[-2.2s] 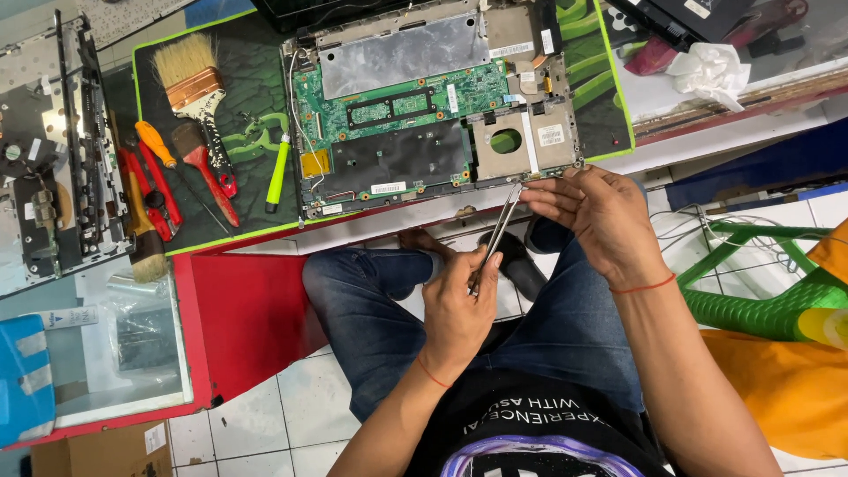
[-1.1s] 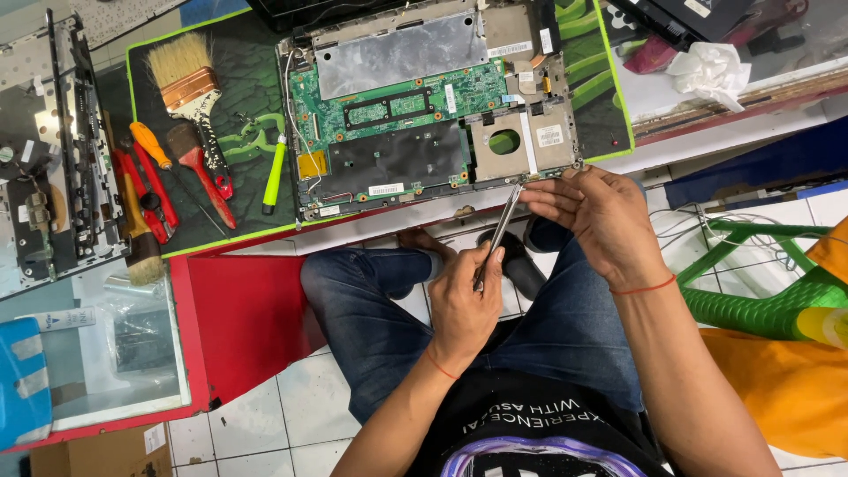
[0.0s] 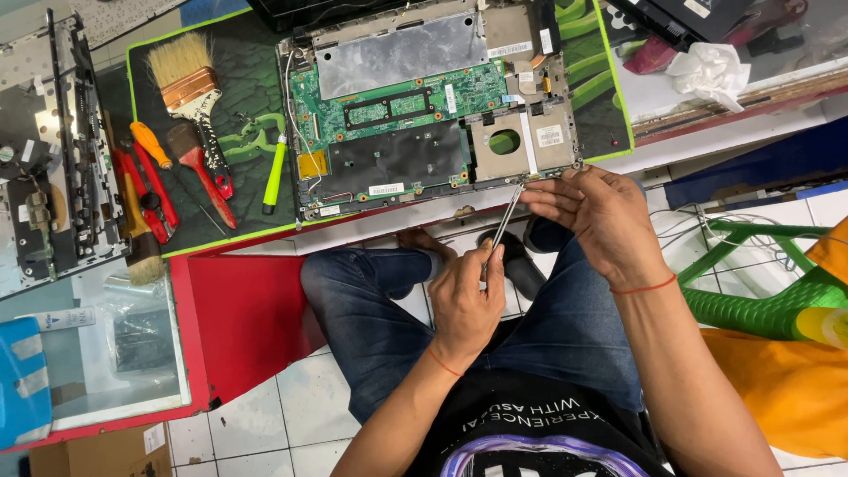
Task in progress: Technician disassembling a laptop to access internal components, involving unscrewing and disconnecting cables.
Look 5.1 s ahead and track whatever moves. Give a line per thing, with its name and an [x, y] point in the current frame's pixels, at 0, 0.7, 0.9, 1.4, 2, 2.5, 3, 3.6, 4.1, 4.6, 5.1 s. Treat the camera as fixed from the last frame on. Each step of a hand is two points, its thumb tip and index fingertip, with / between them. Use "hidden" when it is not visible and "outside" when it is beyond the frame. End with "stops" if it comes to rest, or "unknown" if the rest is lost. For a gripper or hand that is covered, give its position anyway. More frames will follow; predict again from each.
metal tweezers: [500, 232] [499, 230] [468, 219] [230, 189] [291, 194] [526, 217] [528, 214] [525, 220] [494, 213] [236, 188] [223, 187]
left hand: [500, 246]/[493, 249] [494, 247]/[490, 249] [462, 249]/[454, 248] [237, 209]/[236, 214] [303, 210]/[294, 213] [520, 241]/[511, 237] [518, 236]/[510, 234] [518, 240]/[512, 244] [485, 234]/[481, 239] [246, 205]/[250, 216] [232, 203]/[239, 212]
right hand: [565, 172]/[550, 177] [567, 173]/[553, 176] [567, 178]/[561, 185] [566, 184]/[578, 204] [566, 184]/[562, 191] [562, 172]/[557, 181] [562, 175]/[554, 181] [563, 174]/[555, 181] [563, 175]/[556, 181] [564, 183]/[568, 196] [560, 181]/[566, 195]

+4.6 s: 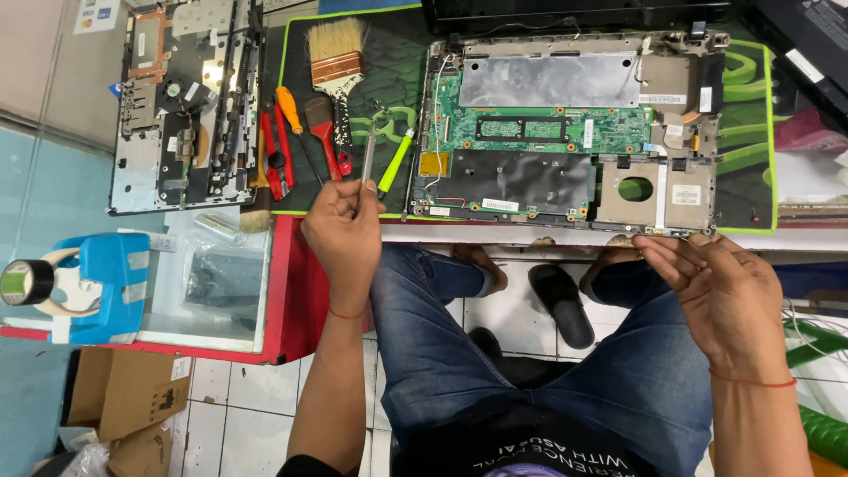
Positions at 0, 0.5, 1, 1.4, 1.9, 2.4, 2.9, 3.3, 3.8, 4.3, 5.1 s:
metal tweezers: [367, 166] [353, 161] [561, 261] [603, 262] [606, 259] [604, 258] [612, 262] [617, 257] [642, 265] [687, 242] [713, 214]
white ribbon cable with blue ends: [661, 191] [661, 191] [661, 191] [661, 191] [661, 191] [661, 191] [661, 191] [661, 191] [661, 191] [661, 191] [673, 155]
left hand: [371, 183]/[371, 194] [357, 177]/[358, 188] [549, 274]/[547, 274] [592, 272]/[591, 284] [592, 269]/[594, 282] [589, 268]/[592, 279] [603, 273]/[602, 272] [605, 269]/[604, 269] [611, 284]/[608, 274] [658, 235]/[663, 213] [681, 186]/[669, 180]
right hand: [688, 241]/[691, 256] [686, 238]/[691, 254] [707, 228]/[675, 237] [711, 227]/[670, 234] [702, 231]/[670, 237] [703, 231]/[671, 236] [701, 230]/[672, 234] [697, 230]/[675, 233] [678, 230]/[670, 235] [667, 217]/[664, 232] [669, 216]/[669, 240]

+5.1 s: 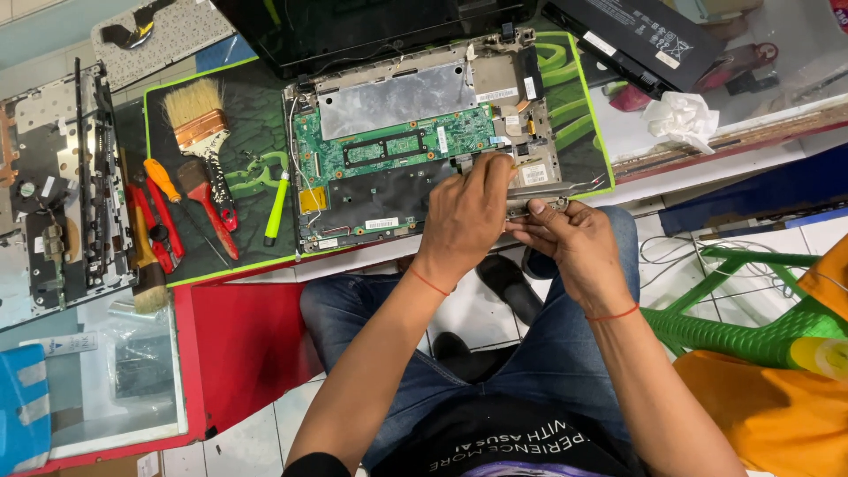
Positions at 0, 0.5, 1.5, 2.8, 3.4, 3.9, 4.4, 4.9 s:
metal tweezers: [550, 191] [530, 126] [60, 176] [296, 245] [289, 230] [318, 262] [316, 265] [424, 263]
open laptop chassis with screen: [421, 142] [421, 142] [421, 142] [421, 142] [423, 141] [441, 155] [439, 163] [442, 163]
white ribbon cable with blue ends: [505, 148] [490, 127] [26, 225] outside stops
left hand: [517, 174]/[509, 170] [493, 137]/[493, 132] [100, 190]/[98, 187] [301, 248]/[300, 240] [300, 249]/[305, 246] [333, 274]/[339, 273] [328, 279]/[334, 278] [440, 273]/[400, 276]
right hand: [526, 199]/[537, 219] [529, 199]/[540, 218] [536, 203]/[533, 220] [550, 204]/[547, 214] [489, 214]/[485, 224] [498, 218]/[502, 224] [492, 238]/[498, 239] [492, 238]/[499, 244]

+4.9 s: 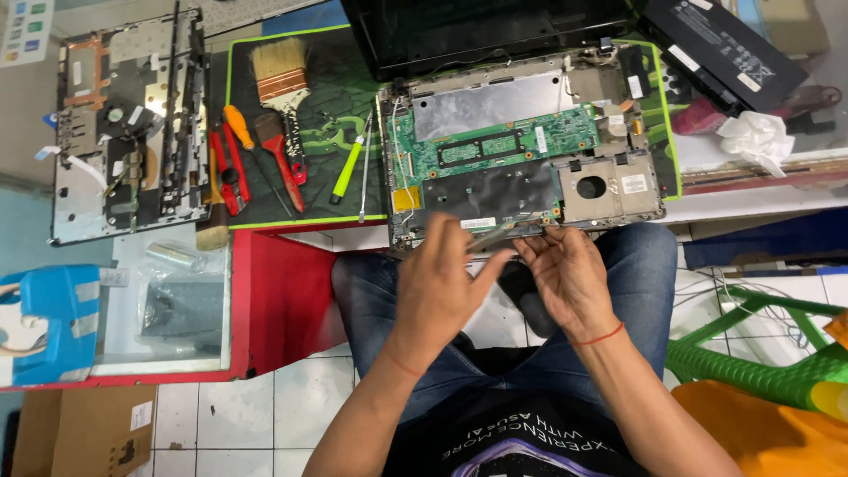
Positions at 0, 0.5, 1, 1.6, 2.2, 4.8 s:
metal tweezers: [493, 237] [562, 183] [578, 252] [592, 236] [595, 228] hidden
green motherboard with black film: [484, 166] [481, 164] [481, 164] [482, 154] [481, 146] hidden
left hand: [507, 249]/[467, 246] [535, 228]/[520, 185] [553, 228]/[543, 212] [556, 214]/[548, 208] [561, 202]/[558, 181] unknown
right hand: [547, 230]/[553, 236] [547, 226]/[553, 240] [556, 225]/[554, 239] [557, 238]/[549, 247] [552, 230]/[540, 236] [474, 134]/[467, 126]

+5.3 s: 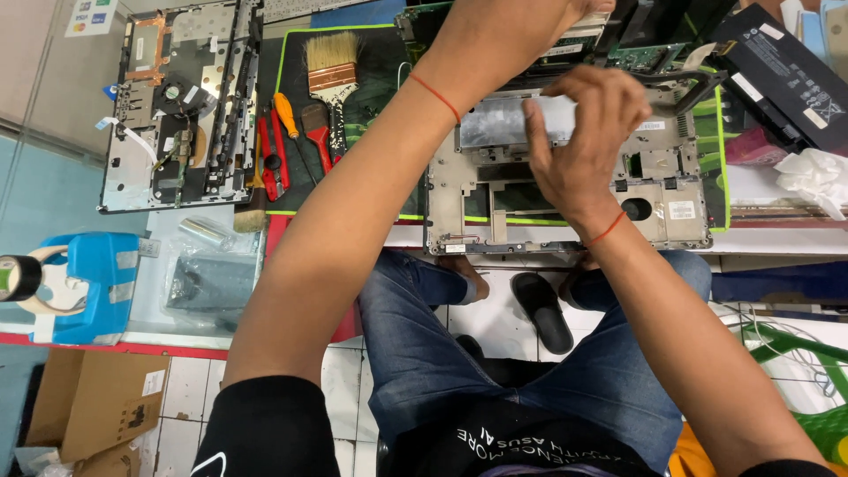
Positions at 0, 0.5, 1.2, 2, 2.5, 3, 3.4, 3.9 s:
metal tweezers: hidden hidden [375, 150] [429, 131] [429, 118] stops
green motherboard with black film: hidden [563, 19] [520, 14] [525, 26] stops
right hand: [531, 100]/[558, 88] [598, 39]/[615, 26] [577, 38]/outside [523, 79]/[637, 7] [519, 83]/[634, 5] stops

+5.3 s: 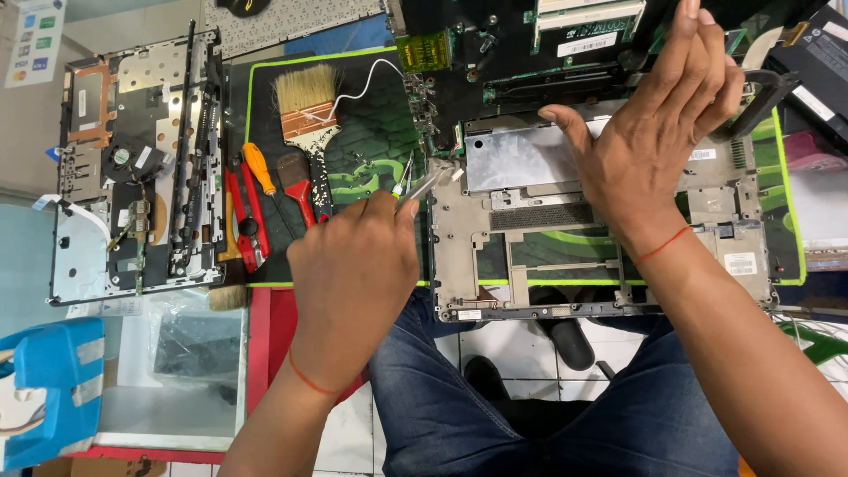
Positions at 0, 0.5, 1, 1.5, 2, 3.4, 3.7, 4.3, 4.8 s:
metal tweezers: [419, 189] [436, 157] [438, 163] [433, 169] [416, 160] [439, 185] [422, 182] [393, 191] [358, 231]
left hand: [410, 206]/[385, 229] [420, 170]/[392, 196] [418, 172]/[395, 196] [410, 180]/[394, 205] [394, 172]/[366, 194] [409, 189]/[399, 208] [401, 189]/[383, 200] [381, 210]/[370, 224] [402, 249]/[361, 279]
right hand: [539, 111]/[684, 20] [540, 111]/[678, 24] [540, 112]/[675, 30] [541, 117]/[674, 28] [538, 113]/[668, 29] [540, 109]/[672, 28] [541, 110]/[673, 34] [537, 109]/[672, 32] [538, 121]/[682, 29]

